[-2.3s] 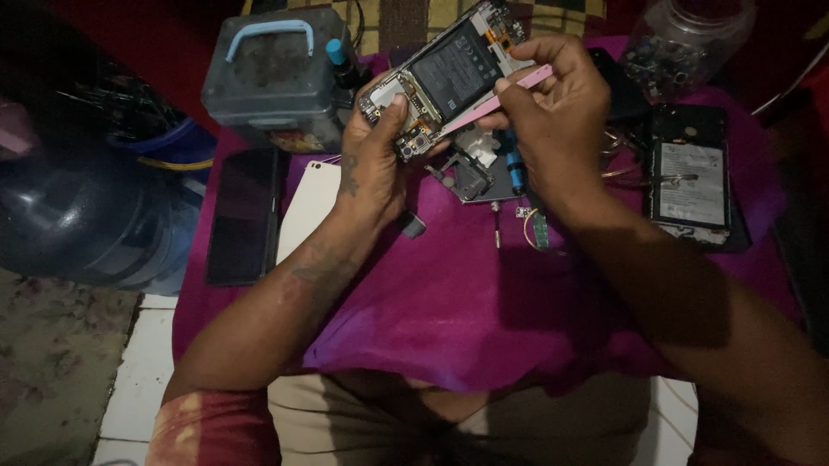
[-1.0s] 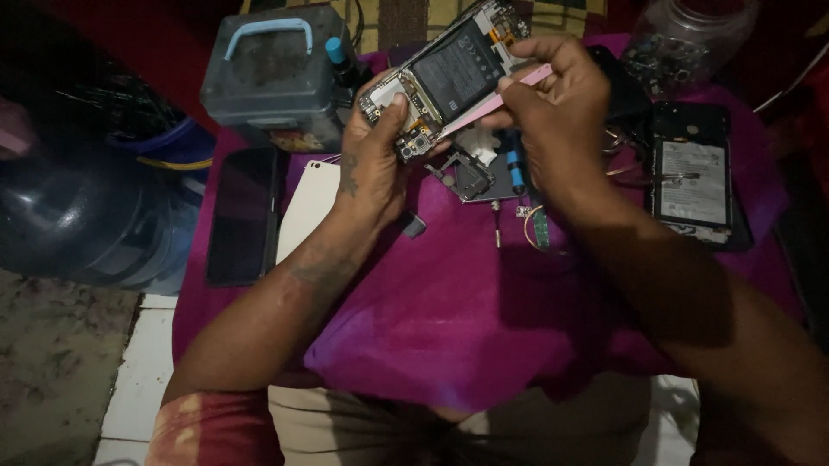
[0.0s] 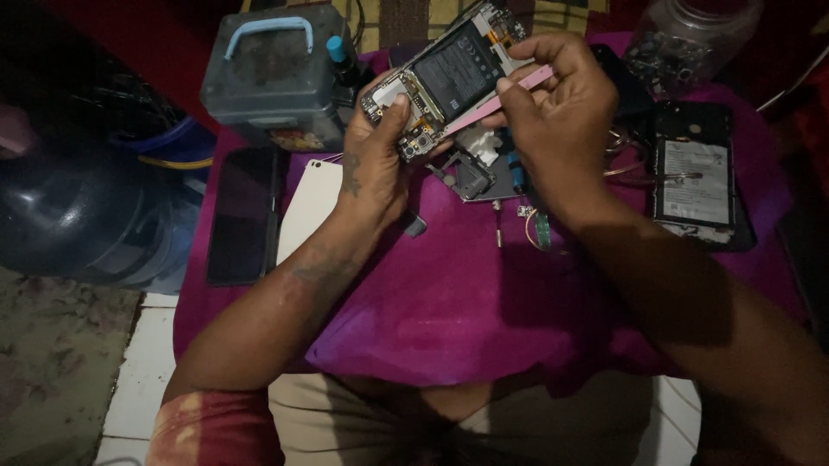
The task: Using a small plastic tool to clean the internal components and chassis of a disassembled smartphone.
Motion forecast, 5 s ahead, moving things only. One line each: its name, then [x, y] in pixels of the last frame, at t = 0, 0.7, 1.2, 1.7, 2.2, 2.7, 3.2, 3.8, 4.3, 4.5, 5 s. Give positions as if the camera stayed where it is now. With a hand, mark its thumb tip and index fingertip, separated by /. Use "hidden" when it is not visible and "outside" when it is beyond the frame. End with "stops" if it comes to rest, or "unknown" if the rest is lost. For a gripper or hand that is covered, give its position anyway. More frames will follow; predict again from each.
disassembled smartphone with black battery: [447, 78] [449, 79] [448, 81] [452, 85] [455, 83] [453, 85] [436, 107] [449, 129] [452, 134] [451, 126] [463, 121]
pink tweezers: [496, 101] [501, 97] [520, 90] [522, 75] [522, 95] [523, 86] [536, 61] [531, 167] [533, 188] [534, 195] [521, 199]
left hand: [401, 100]/[398, 74] [403, 103]/[400, 74] [402, 104]/[400, 74] [403, 104]/[409, 87] [404, 103]/[413, 91] [416, 114]/[415, 104] [384, 127]/[403, 121] [399, 157]/[411, 141] [399, 159]/[407, 140] [397, 154]/[409, 139] [401, 141]/[414, 131]
right hand: [509, 83]/[520, 50] [513, 83]/[525, 43] [520, 70]/outside [520, 67]/outside [517, 92]/[564, 8] [519, 81]/outside [522, 60]/outside [532, 166]/[620, 84] [544, 182]/[622, 116] [542, 187]/[622, 128] [523, 200]/[617, 147]

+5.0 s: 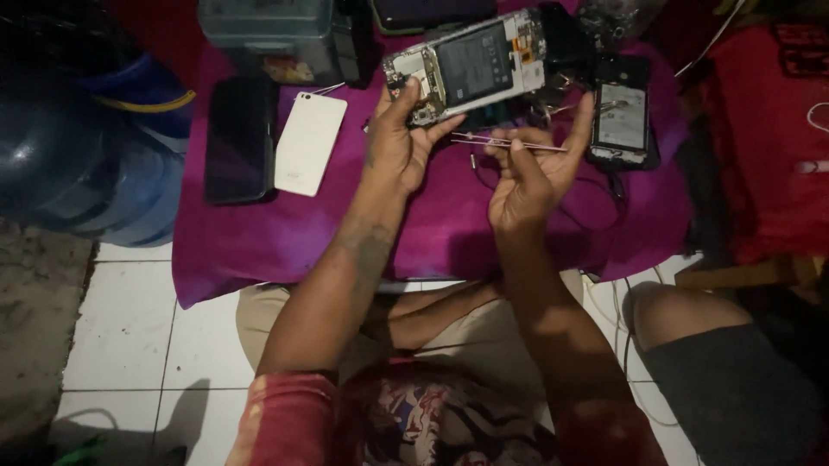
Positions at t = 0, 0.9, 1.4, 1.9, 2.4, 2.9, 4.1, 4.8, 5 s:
disassembled smartphone with black battery: [466, 67] [457, 82] [457, 88] [462, 87] stops
left hand: [412, 84]/[418, 71] [401, 101]/[405, 100] [403, 101]/[404, 105] [409, 101]/[410, 104] [411, 102]/[412, 101] [411, 104]/[410, 103] [412, 105]/[413, 100] [415, 106]/[414, 103] [415, 107]/[421, 93]
right hand: [514, 145]/[589, 103] [506, 140]/[577, 104] [505, 141]/[575, 100] [509, 138]/[578, 99] [503, 142]/[573, 98] [502, 143]/[563, 102] [503, 140]/[551, 106] [505, 138]/[553, 105] [505, 140]/[553, 96]

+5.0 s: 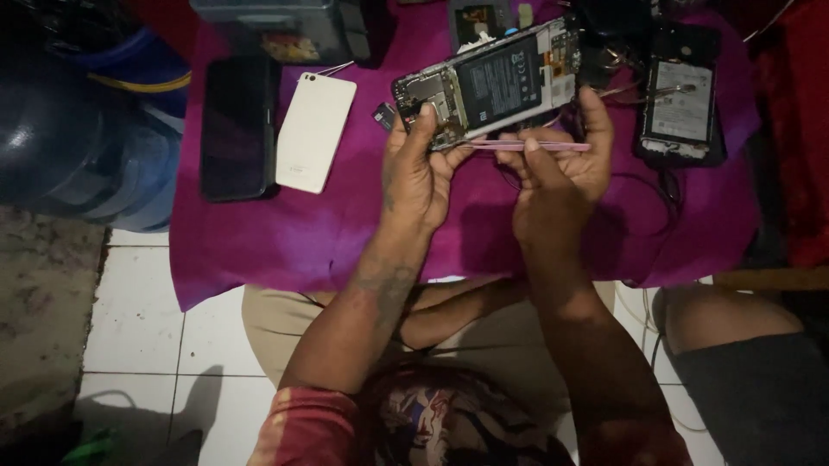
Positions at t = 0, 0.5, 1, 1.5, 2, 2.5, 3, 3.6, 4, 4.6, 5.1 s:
right hand: [532, 146]/[591, 94] [532, 147]/[591, 97] [531, 144]/[585, 97] [533, 143]/[583, 93] [532, 160]/[607, 100] [530, 155]/[598, 79] [526, 147]/[594, 76] [530, 145]/[589, 76] [534, 135]/[583, 75] [531, 130]/[575, 79] [532, 129]/[568, 80]

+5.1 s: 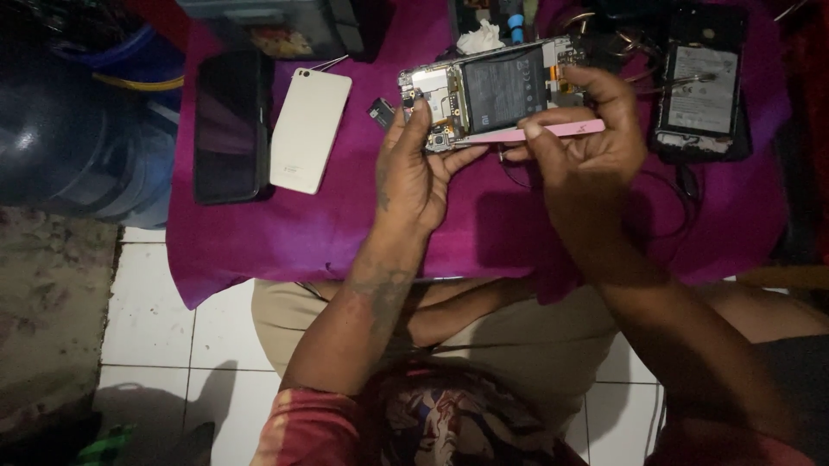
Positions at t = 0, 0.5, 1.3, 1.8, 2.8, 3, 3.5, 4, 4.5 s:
left hand: [418, 108]/[435, 93] [413, 106]/[435, 89] [412, 106]/[433, 91] [412, 108]/[432, 93] [412, 108]/[430, 92] [408, 107]/[424, 88] [404, 109]/[419, 86] stops
right hand: [536, 125]/[573, 72] [535, 119]/[570, 63] [529, 119]/[564, 63] [525, 120]/[559, 63] [529, 120]/[559, 64] [532, 127]/[565, 66] [526, 134]/[559, 80] [525, 143]/[557, 85] [523, 144]/[553, 84]

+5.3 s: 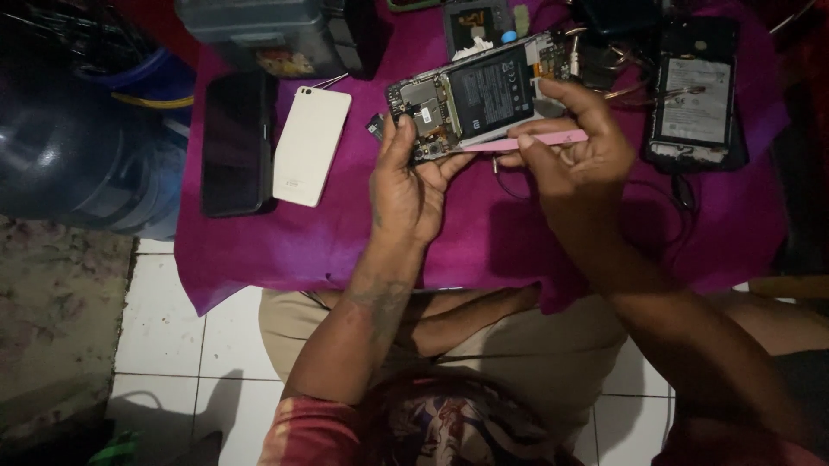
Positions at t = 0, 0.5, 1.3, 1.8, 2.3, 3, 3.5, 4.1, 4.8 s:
right hand: [526, 142]/[545, 86] [527, 136]/[541, 84] [531, 137]/[548, 84] [530, 135]/[544, 85] [528, 133]/[544, 89] [533, 139]/[554, 91] [530, 138]/[546, 98] [541, 138]/[560, 96] [523, 150]/[543, 126]

